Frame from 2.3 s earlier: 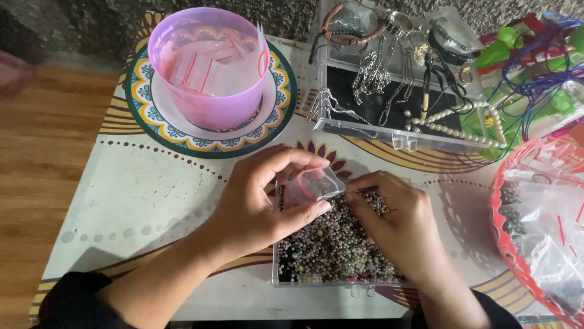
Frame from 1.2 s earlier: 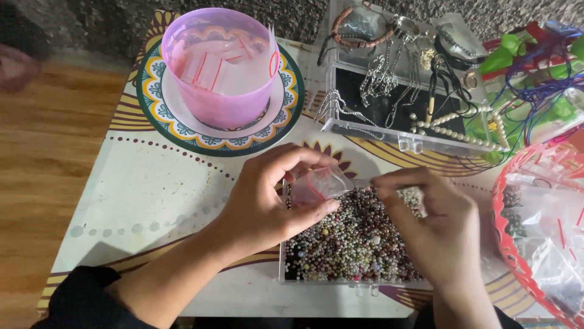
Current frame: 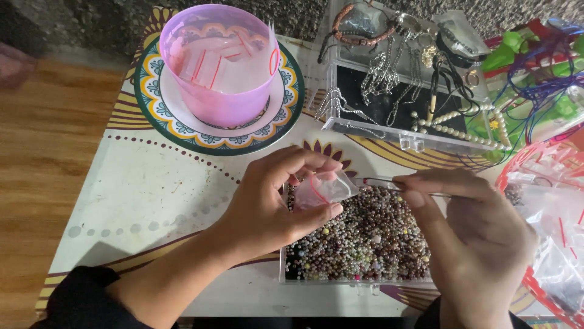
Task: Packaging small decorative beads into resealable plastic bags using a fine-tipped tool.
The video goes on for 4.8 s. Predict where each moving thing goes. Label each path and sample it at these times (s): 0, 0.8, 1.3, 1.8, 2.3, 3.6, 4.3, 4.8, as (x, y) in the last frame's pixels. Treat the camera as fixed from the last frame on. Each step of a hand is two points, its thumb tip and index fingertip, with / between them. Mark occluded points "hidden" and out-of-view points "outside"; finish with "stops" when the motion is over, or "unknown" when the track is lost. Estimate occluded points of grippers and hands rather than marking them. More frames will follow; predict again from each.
black tweezers: (401, 186) (364, 213) (364, 212) (411, 190) (465, 236) (380, 267) (352, 224) (359, 261)
left hand: (332, 212)/(335, 173) (332, 211)/(338, 169) (332, 212)/(339, 170) (333, 221)/(338, 178) (322, 209)/(325, 163) (329, 212)/(328, 154) (335, 221)/(333, 166) (335, 226)/(335, 170)
right hand: (410, 201)/(426, 188) (352, 222)/(350, 210) (351, 222)/(350, 210) (427, 211)/(444, 196) (467, 253)/(470, 240) (384, 272)/(393, 256) (360, 226)/(360, 219) (357, 269)/(355, 258)

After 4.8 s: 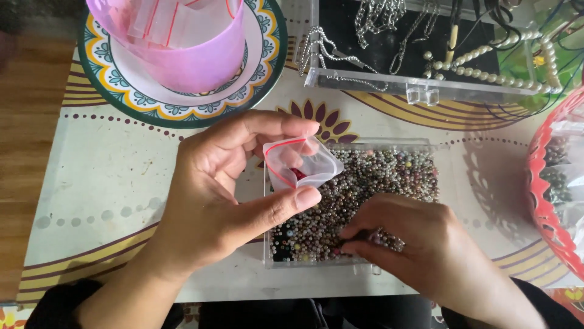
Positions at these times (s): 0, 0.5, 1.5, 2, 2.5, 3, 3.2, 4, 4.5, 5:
small zip bag of red beads: (300, 165) (310, 174) (410, 235) (488, 215) (449, 232) (430, 272) (442, 282) outside outside outside
black tweezers: (360, 236) (395, 199) (449, 265) (459, 261) stops
left hand: (311, 206)/(307, 134) (319, 211)/(320, 143) (415, 260)/(415, 201) (568, 267)/(561, 174) (460, 258)/(452, 235) (449, 295)/(446, 258) (438, 316)/(437, 300) outside outside/(512, 327) (560, 327)/outside
right hand: (352, 249)/(350, 237) (400, 209)/(395, 196) (434, 279)/(449, 258) (465, 231)/(466, 199) (454, 236)/(463, 234) (486, 239)/(479, 224) (506, 258)/(508, 249) outside (533, 324)/outside outside

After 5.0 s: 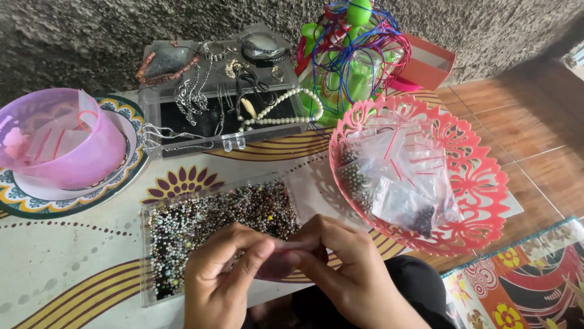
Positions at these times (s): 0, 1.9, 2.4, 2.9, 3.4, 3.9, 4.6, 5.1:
small zip bag of red beads: (281, 259) (321, 145) stops
small clear zip bag with red seal line: hidden hidden hidden hidden (81, 125) (8, 114) (216, 178) (212, 162)
left hand: (270, 247)/(277, 252) (100, 265)/(92, 251) (104, 256)/(92, 236) (79, 138)/(48, 136) (62, 140)/(57, 137) (5, 125)/outside (197, 196)/(189, 192) (159, 165)/(143, 166)

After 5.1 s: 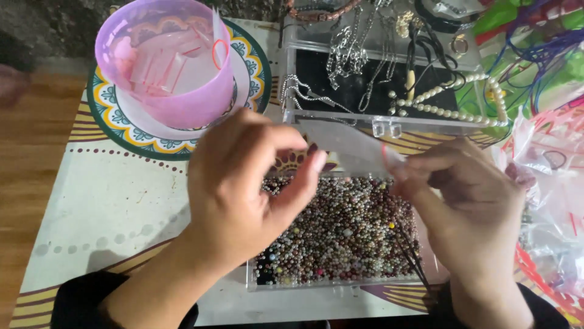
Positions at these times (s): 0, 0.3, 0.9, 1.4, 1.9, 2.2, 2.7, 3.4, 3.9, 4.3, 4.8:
black tweezers: (412, 260) (412, 260) (412, 260) (412, 260) (412, 260) (412, 260) (412, 260) (412, 260) (414, 247) (310, 209) (301, 175)
small clear zip bag with red seal line: (351, 149) (347, 165) (343, 183) (349, 196) (333, 194) (338, 193) (325, 193) (261, 164) (256, 168) (250, 181) (248, 173)
left hand: (321, 150)/(304, 148) (359, 201)/(346, 184) (336, 199)/(331, 199) (357, 208)/(354, 163) (347, 199)/(345, 157) (349, 204)/(345, 163) (353, 219)/(341, 177) (282, 179)/(274, 142) (278, 183)/(266, 141) (276, 197)/(261, 149) (273, 186)/(262, 144)
right hand: (403, 180)/(407, 174) (361, 214)/(367, 207) (361, 194)/(365, 181) (364, 204)/(372, 184) (350, 215)/(348, 203) (357, 219)/(355, 206) (380, 217)/(376, 192) (465, 298)/(426, 280) (458, 280)/(444, 266) (347, 217)/(339, 200) (314, 193)/(306, 181)

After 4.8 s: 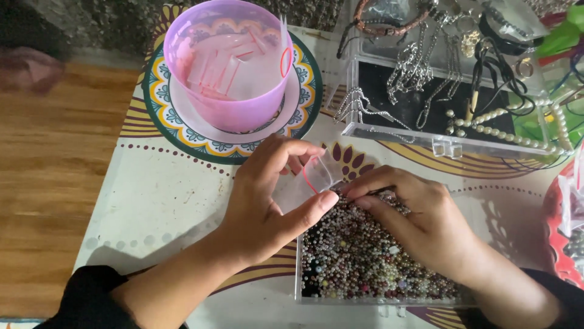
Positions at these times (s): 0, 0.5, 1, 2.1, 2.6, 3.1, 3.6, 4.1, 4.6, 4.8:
black tweezers: (370, 192) (387, 196) (382, 207) (381, 194) (425, 176) (377, 196) (380, 195) (393, 189) (414, 187) (399, 193)
small clear zip bag with red seal line: (304, 184) (321, 184) (317, 186) (310, 185) (313, 189) (313, 188) (313, 191) (313, 188) (316, 190) (317, 191)
left hand: (329, 199)/(320, 154) (345, 211)/(336, 156) (341, 208)/(333, 157) (335, 204)/(325, 153) (336, 215)/(329, 164) (335, 213)/(329, 159) (336, 217)/(330, 163) (336, 213)/(329, 158) (340, 216)/(332, 164) (339, 217)/(333, 165)
right hand: (362, 208)/(355, 195) (380, 212)/(365, 206) (374, 225)/(359, 216) (372, 197)/(366, 182) (414, 186)/(415, 168) (361, 205)/(353, 192) (362, 202)/(356, 189) (376, 193)/(370, 180) (405, 191)/(405, 177) (379, 199)/(375, 184)

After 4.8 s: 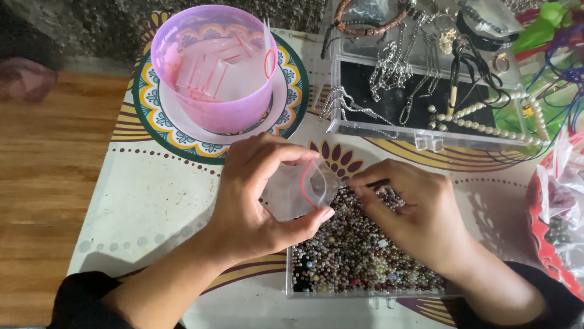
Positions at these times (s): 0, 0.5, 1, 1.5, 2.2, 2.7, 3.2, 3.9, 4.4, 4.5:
black tweezers: (372, 185) (365, 185) (363, 186) (365, 185) (374, 187) (365, 186) (388, 178) (366, 228) hidden hidden
small clear zip bag with red seal line: (301, 188) (300, 190) (300, 191) (300, 192) (302, 194) (303, 195) (309, 195) (320, 205) stops
left hand: (324, 212)/(316, 163) (323, 213)/(314, 164) (325, 214)/(315, 165) (324, 215)/(316, 166) (327, 218)/(317, 168) (328, 218)/(319, 168) (332, 217)/(324, 171) (340, 232)/(333, 175) stops
right hand: (364, 195)/(360, 180) (358, 193)/(353, 181) (355, 195)/(348, 183) (354, 193)/(350, 181) (373, 195)/(369, 179) (359, 194)/(352, 182) (402, 191)/(404, 174) (369, 239)/(358, 230) (363, 252)/(353, 240) (361, 251)/(351, 240)

